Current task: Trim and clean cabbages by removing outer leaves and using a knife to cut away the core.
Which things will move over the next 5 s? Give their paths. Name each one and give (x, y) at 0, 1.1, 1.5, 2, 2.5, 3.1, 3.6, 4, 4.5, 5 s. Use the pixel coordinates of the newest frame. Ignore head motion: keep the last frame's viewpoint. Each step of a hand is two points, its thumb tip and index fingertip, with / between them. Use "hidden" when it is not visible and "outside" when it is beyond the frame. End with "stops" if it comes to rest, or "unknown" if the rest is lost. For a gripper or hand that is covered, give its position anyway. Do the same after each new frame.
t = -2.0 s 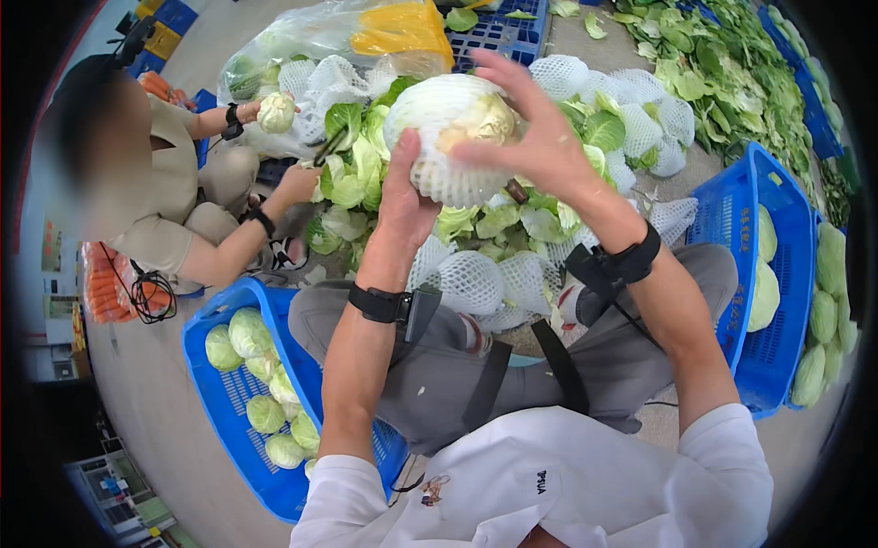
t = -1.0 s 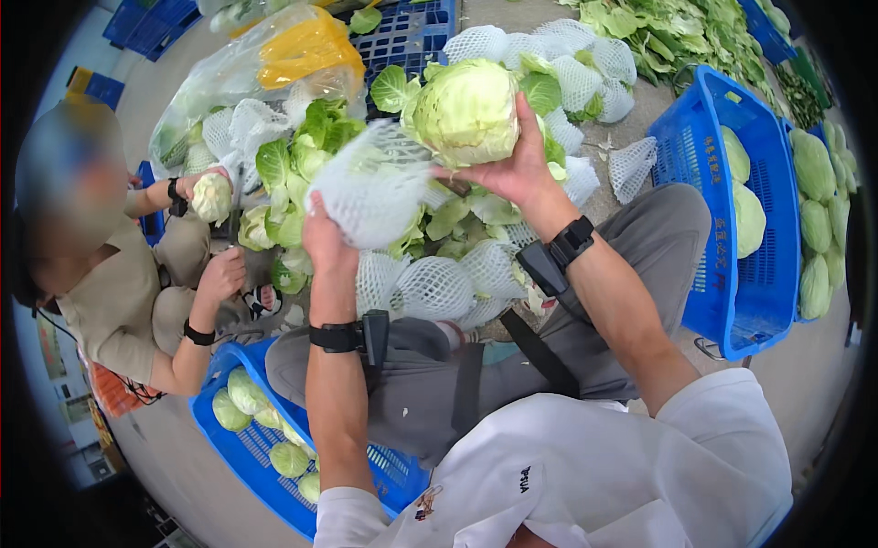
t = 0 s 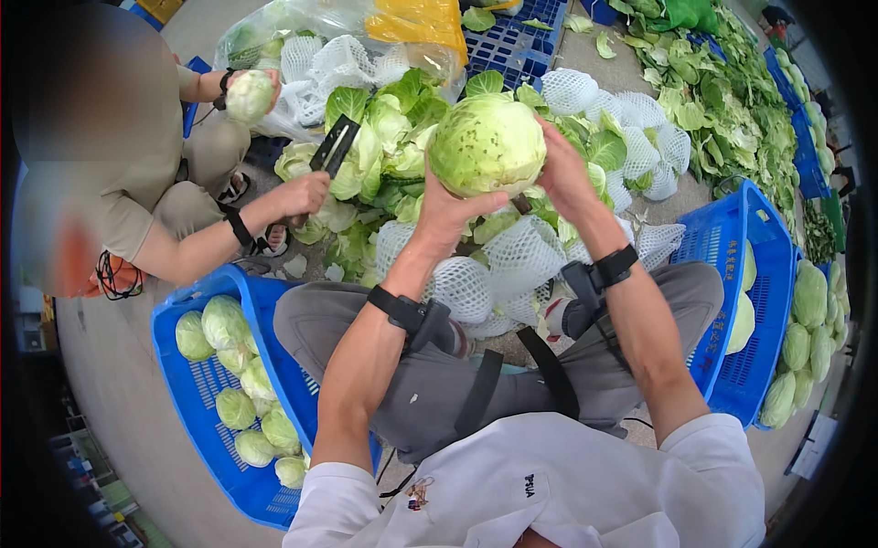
large pale green cabbage: (487, 147) (471, 163) (420, 137) (470, 133) (439, 147) (430, 142) (429, 140) (429, 134) (408, 132) (480, 131)
left hand: (513, 198)/(483, 137) (479, 212)/(437, 128) (418, 179)/(400, 119) (410, 155)/(422, 110) (418, 152)/(431, 122) (380, 134)/(422, 115) (423, 147)/(387, 116) (352, 138)/(415, 108) (341, 130)/(394, 103) (440, 138)/(433, 105)
right hand: (545, 130)/(519, 118) (502, 158)/(477, 118) (484, 173)/(483, 143) (487, 140)/(464, 79) (475, 158)/(479, 108) (490, 135)/(491, 115) (440, 143)/(450, 101) (451, 179)/(459, 171) (494, 179)/(494, 140) (499, 154)/(492, 92)

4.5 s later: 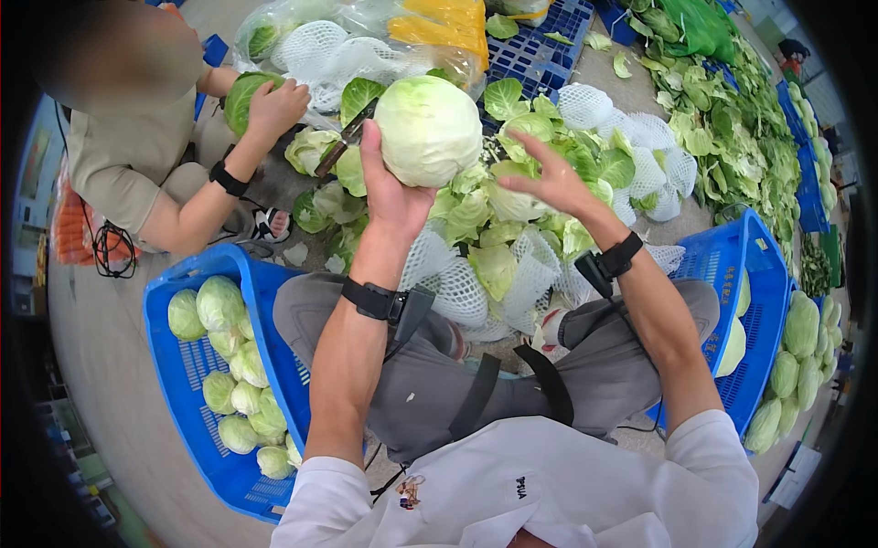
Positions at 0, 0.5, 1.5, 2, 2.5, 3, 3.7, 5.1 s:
large pale green cabbage: (427, 130) (499, 137) (486, 146) (505, 142) (517, 147) (533, 154) (555, 135) (547, 135)
left hand: (361, 121)/(414, 100) (460, 140)/(455, 106) (459, 143)/(474, 118) (500, 200)/(466, 93) (508, 175)/(484, 96) (463, 148)/(474, 116) (529, 206)/(495, 97) (525, 168)/(518, 143)
right hand: (505, 185)/(507, 147) (516, 161)/(512, 100) (506, 207)/(556, 88) (502, 202)/(535, 119) (507, 204)/(550, 109) (525, 204)/(567, 116) (611, 129)/(544, 120) (562, 128)/(573, 110)

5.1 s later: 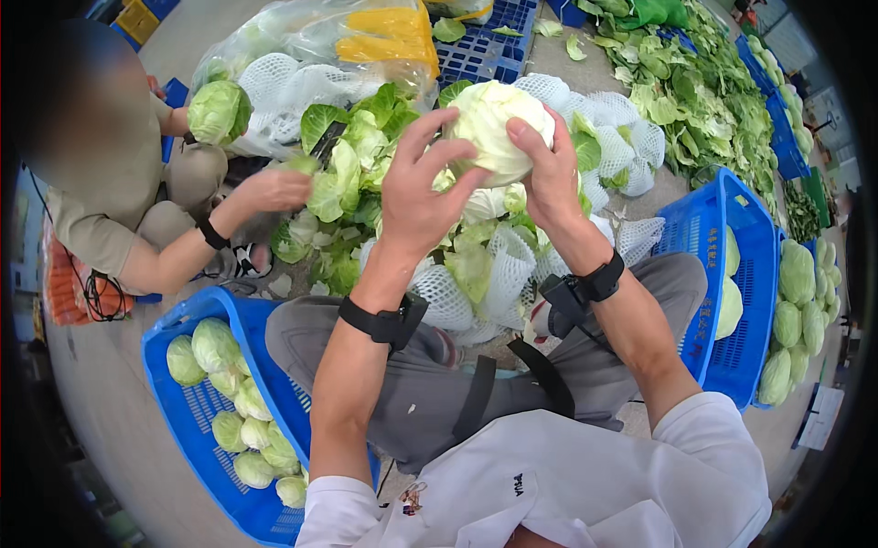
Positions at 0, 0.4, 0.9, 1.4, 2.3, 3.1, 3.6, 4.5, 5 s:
large pale green cabbage: (497, 133) (521, 126) (483, 133) (401, 147) (337, 179) (358, 183) (371, 172) (393, 178) (392, 176)
wide slotted knife with wooden handle: (453, 158) (453, 158) (453, 158) (453, 158) (453, 158) (467, 166) (494, 92) (440, 114) (442, 134)
large pale cabbage leaf: hidden (432, 140) (458, 171) (485, 205) (485, 205) hidden hidden hidden hidden
left hand: (479, 170)/(467, 147) (389, 143)/(382, 132) (407, 136)/(464, 130) (440, 210)/(346, 107) (283, 189)/(333, 152) (287, 210)/(343, 158) (306, 181)/(358, 148) (332, 170)/(383, 150) (330, 170)/(379, 148)
right hand: (509, 124)/(523, 103) (568, 109)/(510, 107) (518, 161)/(515, 63) (441, 182)/(442, 86) (489, 149)/(498, 131) (481, 203)/(498, 197) (530, 150)/(527, 136) (473, 157)/(484, 150) (477, 166)/(488, 158)

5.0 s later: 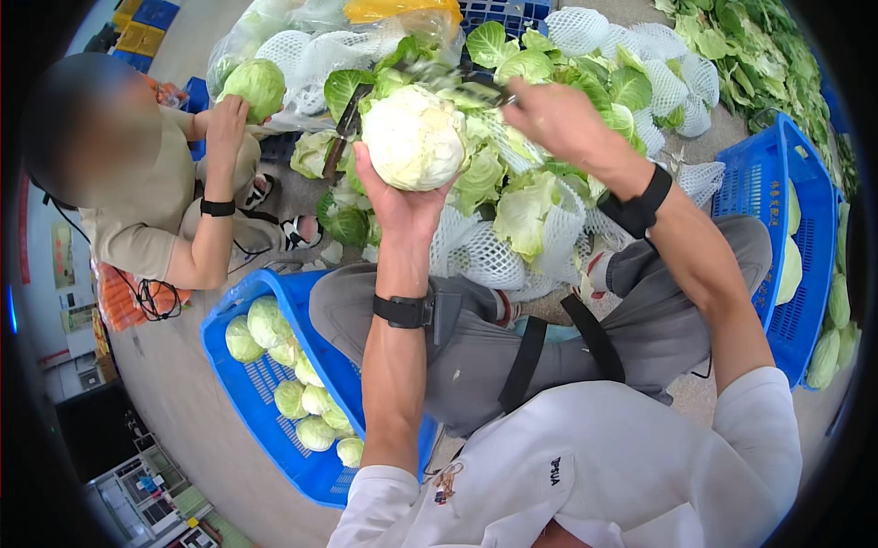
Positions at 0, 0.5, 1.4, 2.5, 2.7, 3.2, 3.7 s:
large pale green cabbage: (414, 138) (405, 144) (389, 143) (409, 137) (424, 136) (412, 127) (193, 394)
wide slotted knife with wooden handle: (460, 86) (438, 117) (430, 127) (491, 24) (530, 18) (552, 37) (551, 72)
left hand: (344, 145)/(397, 110) (340, 147)/(391, 112) (324, 157)/(377, 114) (326, 153)/(390, 103) (340, 153)/(403, 102) (475, 168)/(342, 111) (189, 436)/(179, 394)
right hand: (506, 115)/(518, 105) (505, 125)/(517, 118) (513, 133)/(522, 123) (473, 80)/(490, 82) (478, 70)/(496, 65) (535, 91)/(550, 83) (551, 106)/(563, 106)

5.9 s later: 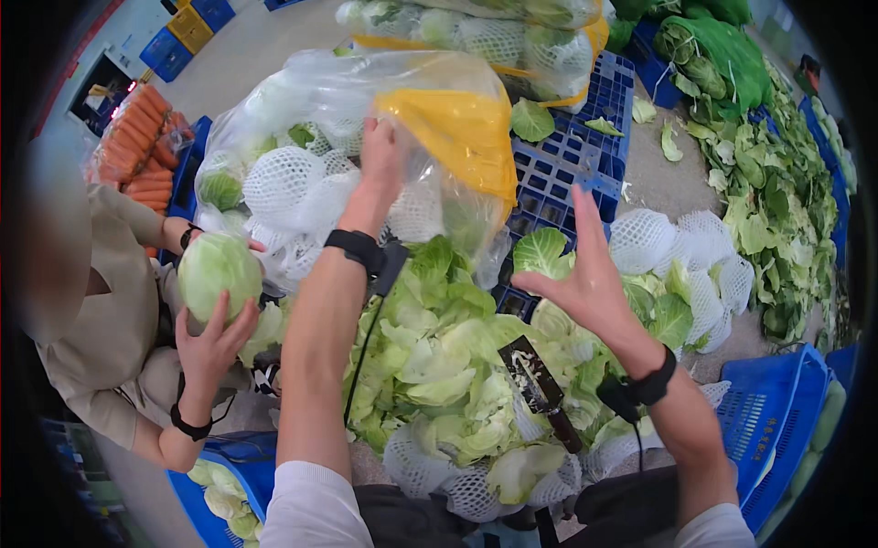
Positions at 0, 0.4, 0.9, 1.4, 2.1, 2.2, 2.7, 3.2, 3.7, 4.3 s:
clear and yellow plastic bag: (377, 144) (360, 149) (418, 205) (436, 209) (425, 209) (422, 206) (417, 211) (398, 248) stops
small leafy green cabbage: hidden hidden hidden hidden (451, 229) (454, 230) (436, 269) (434, 347) (461, 399) (465, 401)
white foam net sleeve: hidden hidden hidden hidden hidden hidden (439, 280) (436, 352) (454, 409) (462, 450)
left hand: (387, 114)/(397, 99) (473, 140)/(486, 124) (431, 176)/(439, 160) (474, 199)/(475, 186) (466, 198)/(463, 172) (470, 200)/(467, 173) (467, 251)/(456, 215) (441, 347)/(411, 325) (452, 420)/(433, 414) (483, 422)/(433, 371)
right hand: (522, 278)/(582, 189) (496, 191)/(497, 157) (589, 208)/(573, 203) (569, 239)/(555, 234) (561, 238)/(549, 228) (562, 241)/(550, 231) (539, 248)/(530, 242) (494, 323)/(516, 310) (455, 439)/(489, 361) (503, 459)/(494, 448)

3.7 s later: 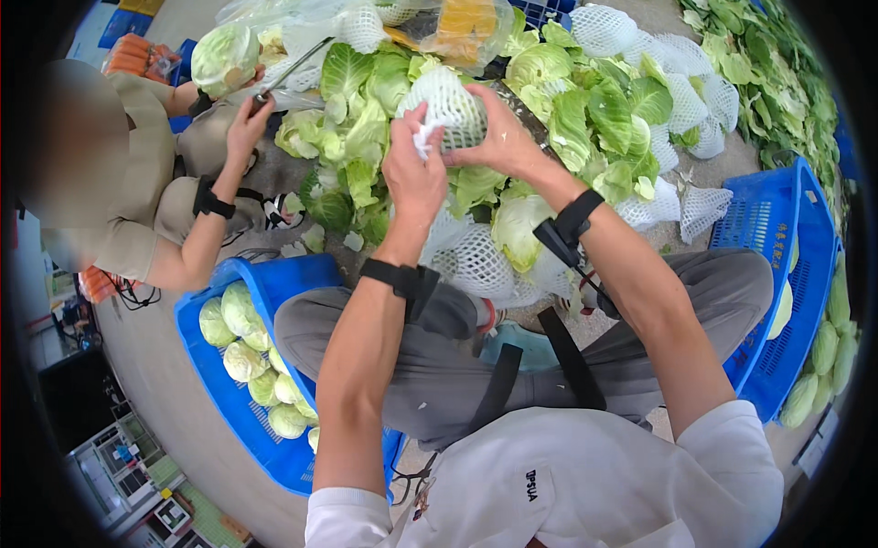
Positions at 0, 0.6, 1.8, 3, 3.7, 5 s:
small leafy green cabbage: (447, 115) (455, 140) (589, 69) (495, 127) (496, 151) (535, 109)
white foam net sleeve: (439, 112) (458, 182) (520, 222) stops
left hand: (440, 130)/(422, 128) (475, 153)/(424, 120) (513, 149)/(504, 129) (490, 111)/(479, 85) (494, 157)/(469, 92) (520, 148)/(488, 64)
right hand: (448, 163)/(470, 92) (503, 200)/(490, 179) (636, 85)/(609, 26) (536, 175)/(514, 64) (579, 100)/(545, 69) (584, 84)/(528, 82)

